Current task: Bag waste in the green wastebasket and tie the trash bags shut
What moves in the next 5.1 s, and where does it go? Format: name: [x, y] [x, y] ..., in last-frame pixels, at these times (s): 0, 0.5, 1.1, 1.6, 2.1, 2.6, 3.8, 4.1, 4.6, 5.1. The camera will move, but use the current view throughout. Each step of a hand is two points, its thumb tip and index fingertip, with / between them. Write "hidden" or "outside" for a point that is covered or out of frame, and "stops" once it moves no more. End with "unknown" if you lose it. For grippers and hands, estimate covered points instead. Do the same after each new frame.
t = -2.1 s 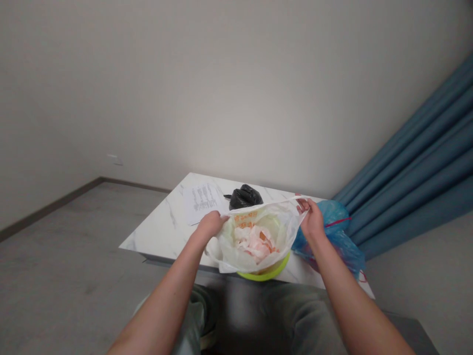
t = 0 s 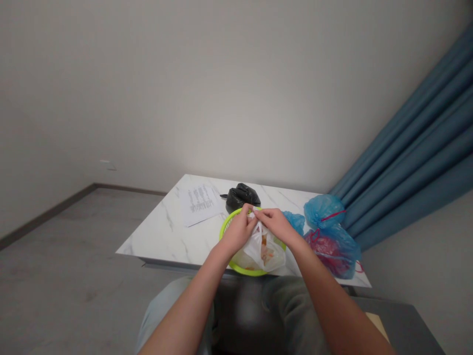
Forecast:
white plastic bag with orange print: [260, 248] [257, 247] [257, 247] [254, 247] [253, 235] [261, 242] [155, 228] stops
small crumpled blue plastic bag: [294, 222] [294, 222] [294, 222] [294, 222] [294, 222] [294, 222] [291, 229] [292, 204] [274, 238] [272, 232]
left hand: [257, 218]/[256, 213] [254, 211]/[252, 216] [253, 220]/[256, 216] [255, 224]/[258, 225] [224, 202]/[227, 202] [255, 214]/[252, 199] [174, 204]/[180, 201] [185, 201]/[185, 194] [277, 241]/[275, 215] [261, 236]/[272, 227]
right hand: [255, 213]/[256, 224] [259, 210]/[258, 213] [264, 225]/[260, 217] [259, 226]/[252, 222] [285, 210]/[283, 219] [263, 210]/[265, 210] [285, 238]/[286, 236] [296, 209]/[294, 206] unknown

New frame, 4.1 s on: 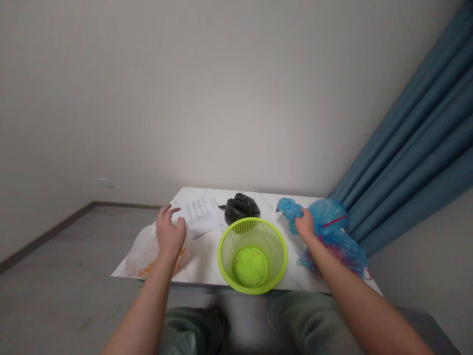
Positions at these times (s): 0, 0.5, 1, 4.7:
green wastebasket: [253, 255] [253, 255] [253, 255] [279, 241]
small crumpled blue plastic bag: [291, 213] [274, 253] [272, 246] [259, 223]
left hand: [181, 218]/[182, 211] [278, 256]/[273, 227] [261, 250]/[272, 240] [252, 235]/[252, 238]

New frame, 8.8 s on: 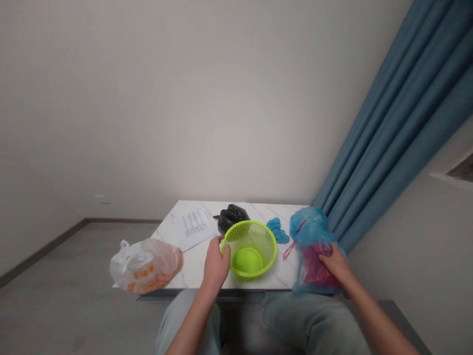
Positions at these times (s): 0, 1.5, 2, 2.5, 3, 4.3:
green wastebasket: [250, 249] [240, 243] stops
blue trash bag with red drawstring: hidden [246, 331] [239, 301] [227, 326] [230, 329] [214, 326]
crumpled red plastic bag: hidden hidden hidden outside hidden [208, 346]
left hand: [228, 245]/[225, 238] [244, 276]/[246, 273] [250, 277]/[249, 273] [220, 282]/[214, 287] [212, 289]/[217, 281] [204, 251]/[204, 267]

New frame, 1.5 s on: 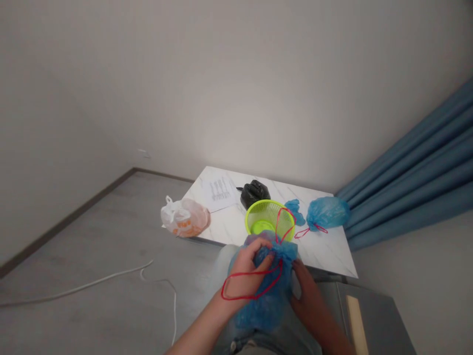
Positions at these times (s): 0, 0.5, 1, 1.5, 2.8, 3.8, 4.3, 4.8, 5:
blue trash bag with red drawstring: [266, 291] [269, 276] [262, 293] [261, 294] [251, 290] [285, 263] [296, 220] [281, 221] [275, 232]
crumpled red plastic bag: hidden hidden [264, 314] hidden [246, 301] [286, 287] [294, 248] [277, 232] [273, 228]
left hand: [271, 255]/[273, 252] [281, 262]/[280, 258] [258, 261]/[251, 261] [245, 258]/[249, 254] [245, 232]/[242, 243] [202, 250]/[211, 240] [216, 225]/[227, 207] [238, 245]/[241, 229] [239, 241]/[240, 222]
right hand: [292, 289]/[288, 261] [291, 277]/[291, 266] [304, 286]/[303, 270] [303, 316]/[299, 322] [303, 304]/[303, 312] [342, 220]/[354, 226] [377, 167]/[367, 161] [314, 212]/[314, 208] [305, 225]/[308, 221]

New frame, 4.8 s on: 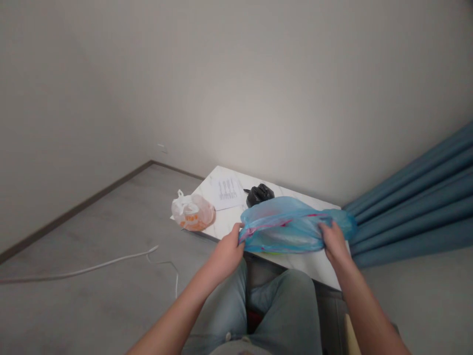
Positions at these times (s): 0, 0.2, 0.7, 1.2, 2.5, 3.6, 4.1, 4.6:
blue trash bag with red drawstring: [285, 227] [278, 237] [284, 232] [287, 238] [272, 227] [273, 236] [273, 231] [277, 225]
crumpled red plastic bag: [280, 237] [276, 233] [277, 230] [278, 233] [273, 228] [274, 238] [274, 234] [268, 235]
left hand: [241, 244]/[246, 229] [242, 241]/[245, 222] [261, 217]/[262, 219] unknown
right hand: [319, 222]/[319, 218] [308, 234]/[312, 231] [320, 226]/[318, 225] [316, 233]/[314, 230] [293, 223]/[289, 226] [284, 258]/[285, 256] [299, 238]/[299, 234] [269, 237]/[267, 232]

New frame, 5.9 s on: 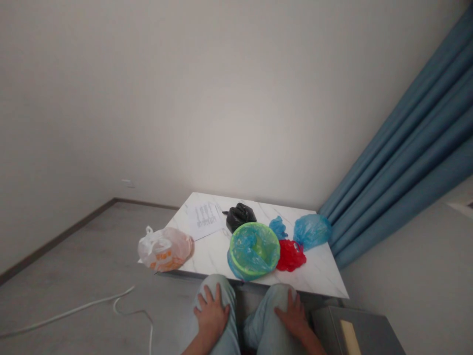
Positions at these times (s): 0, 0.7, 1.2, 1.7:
right hand: [281, 303]/[290, 287] [280, 307]/[290, 289] [278, 306]/[287, 289] [276, 315]/[284, 293]

